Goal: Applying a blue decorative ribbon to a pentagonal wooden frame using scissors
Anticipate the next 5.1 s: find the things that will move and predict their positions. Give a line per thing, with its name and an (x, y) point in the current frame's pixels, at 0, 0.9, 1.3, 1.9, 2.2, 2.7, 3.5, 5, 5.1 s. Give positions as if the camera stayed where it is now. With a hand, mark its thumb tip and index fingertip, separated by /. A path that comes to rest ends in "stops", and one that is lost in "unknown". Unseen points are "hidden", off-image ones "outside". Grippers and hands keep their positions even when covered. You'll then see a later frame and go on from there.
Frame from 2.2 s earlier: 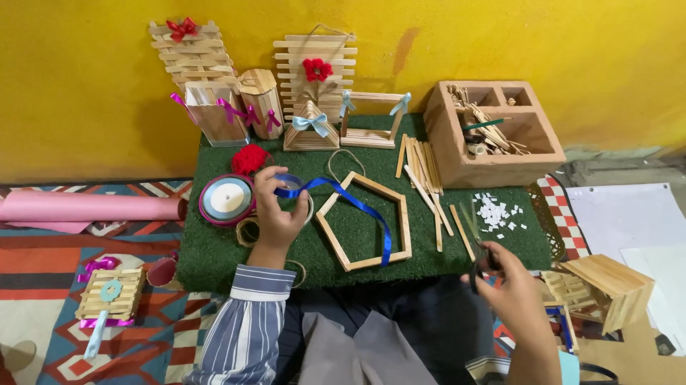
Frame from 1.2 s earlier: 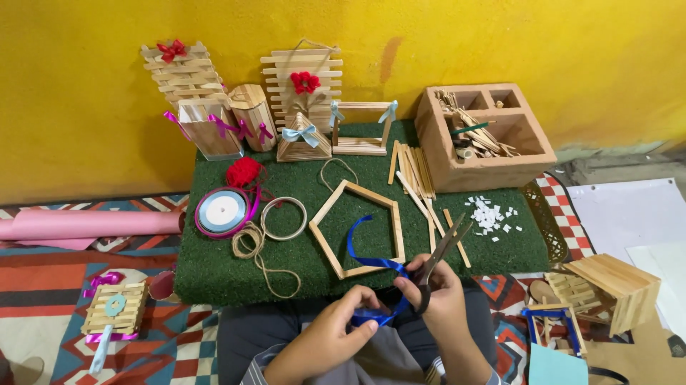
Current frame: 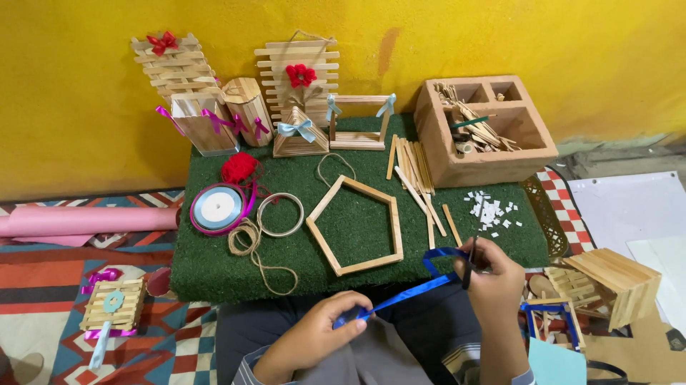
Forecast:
black-handled scissors: (471, 262) (509, 230) (474, 240) (459, 234) stops
blue satin ribbon roll: (356, 315) (259, 282) (268, 281) (343, 324) (299, 265) (304, 288) (373, 317) (334, 281) (335, 282)
left hand: (363, 324)/(370, 314) (252, 265)/(262, 272) (263, 274)/(274, 278) (340, 325)/(343, 328) (277, 261)/(274, 259) (248, 302)/(258, 291) (369, 369)/(369, 370) (322, 284)/(324, 261) (325, 285)/(327, 259)
right hand: (456, 264)/(460, 247) (486, 238)/(500, 228) (460, 259)/(488, 265) (371, 321)/(354, 320) (401, 297)/(396, 306) (467, 262)/(469, 258) (315, 224)/(315, 225) (309, 229)/(307, 224) (308, 229)/(306, 224)

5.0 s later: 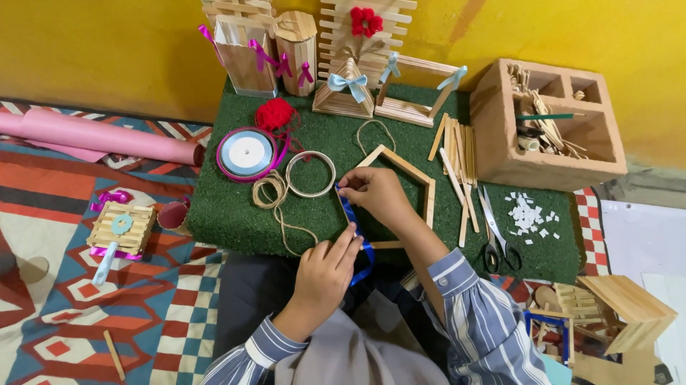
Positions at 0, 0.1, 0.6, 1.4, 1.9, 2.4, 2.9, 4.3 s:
left hand: (349, 255)/(357, 232) (353, 256)/(362, 231) (354, 263)/(363, 238) (352, 266)/(362, 237) (360, 260)/(364, 246) stops
right hand: (344, 194)/(343, 189) (343, 194)/(341, 189) (343, 196)/(339, 187) (344, 199)/(339, 191) (343, 199)/(339, 190) (343, 200)/(339, 191) (344, 200)/(341, 191) (366, 221)/(353, 203)

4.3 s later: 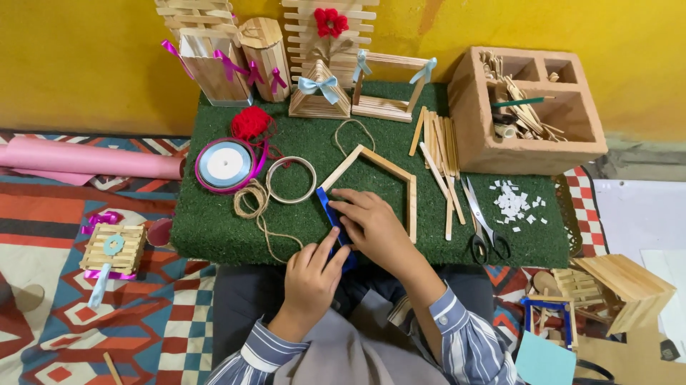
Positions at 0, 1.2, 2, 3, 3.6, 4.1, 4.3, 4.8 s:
blue satin ribbon roll: (346, 255) (346, 251) (350, 230) (349, 250) stops
right hand: (345, 221)/(331, 205) (332, 205)/(338, 207) (355, 216)/(355, 214) (330, 200)/(331, 199) (329, 201)/(330, 200) (326, 200)/(330, 201) (325, 201)/(325, 184) (325, 202)/(318, 185)

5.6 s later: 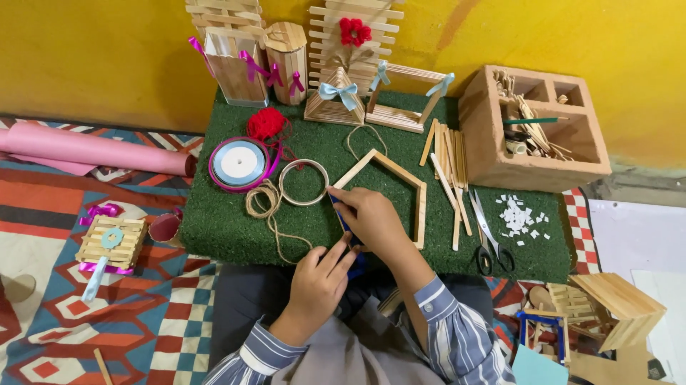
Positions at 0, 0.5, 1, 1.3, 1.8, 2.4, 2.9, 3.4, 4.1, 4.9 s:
black-handled scissors: (486, 233) (486, 233) (486, 233) (489, 233) (488, 239) (501, 289) (402, 312) (417, 285) (413, 272) (415, 250)
left hand: (343, 268)/(356, 244) (342, 269)/(358, 245) (346, 268)/(358, 246) (344, 269)/(357, 247) (343, 268)/(356, 246) (344, 268)/(357, 246) (343, 268)/(357, 246) (350, 261)/(355, 246) (353, 258)/(352, 243) (359, 259)/(353, 255)
right hand: (340, 208)/(329, 191) (374, 198)/(367, 169) (437, 263)/(429, 249) (490, 260)/(500, 240) (492, 269)/(503, 245) (498, 320)/(498, 281) (403, 357)/(401, 311) (428, 316)/(419, 290) (424, 298)/(414, 279) (432, 272)/(417, 264)

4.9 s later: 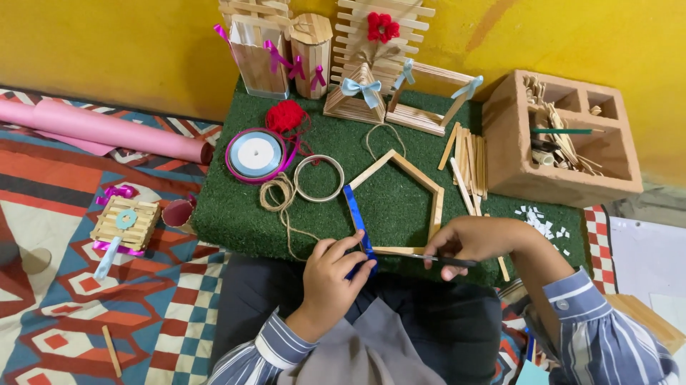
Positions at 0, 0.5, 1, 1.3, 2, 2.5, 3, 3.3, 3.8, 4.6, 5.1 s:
black-handled scissors: (429, 258) (427, 255) (418, 255) (418, 254) (420, 261) (403, 311) (410, 334) (407, 334) (396, 334) stops
blue satin ribbon roll: (363, 260) (364, 260) (363, 263) (363, 263) (359, 267) (361, 285) (373, 309) (370, 312) stops
left hand: (371, 263)/(366, 258) (370, 264)/(366, 259) (369, 262)/(366, 260) (368, 262)/(365, 260) (365, 269)/(350, 264) (370, 291)/(366, 294) (370, 312)/(372, 310) stops
right hand: (445, 283)/(430, 272) (446, 279)/(428, 269) (438, 281)/(424, 270) (438, 279)/(426, 269) (436, 291)/(426, 274) (415, 354)/(409, 328) (421, 380)/(405, 351) outside/(401, 350) (402, 379)/(387, 349) (392, 371)/(381, 346) (397, 367)/(382, 345)

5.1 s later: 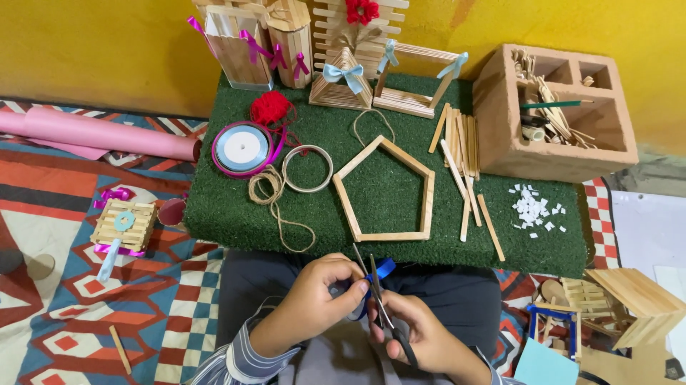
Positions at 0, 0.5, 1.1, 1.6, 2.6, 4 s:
black-handled scissors: (382, 308) (380, 307) (377, 302) (378, 305) (377, 306) (429, 291)
blue satin ribbon roll: (359, 297) (358, 301) (355, 298) (354, 300) (354, 299) (326, 198)
left hand: (362, 291)/(363, 292) (364, 293)/(362, 296) (362, 290)/(355, 296) (361, 292)/(354, 298) (361, 294)/(352, 300) (336, 198)/(330, 197)
right hand: (386, 345)/(374, 325) (382, 346)/(374, 324) (370, 341)/(373, 322) (381, 343)/(372, 321) (380, 349)/(373, 324) (434, 331)/(408, 301)

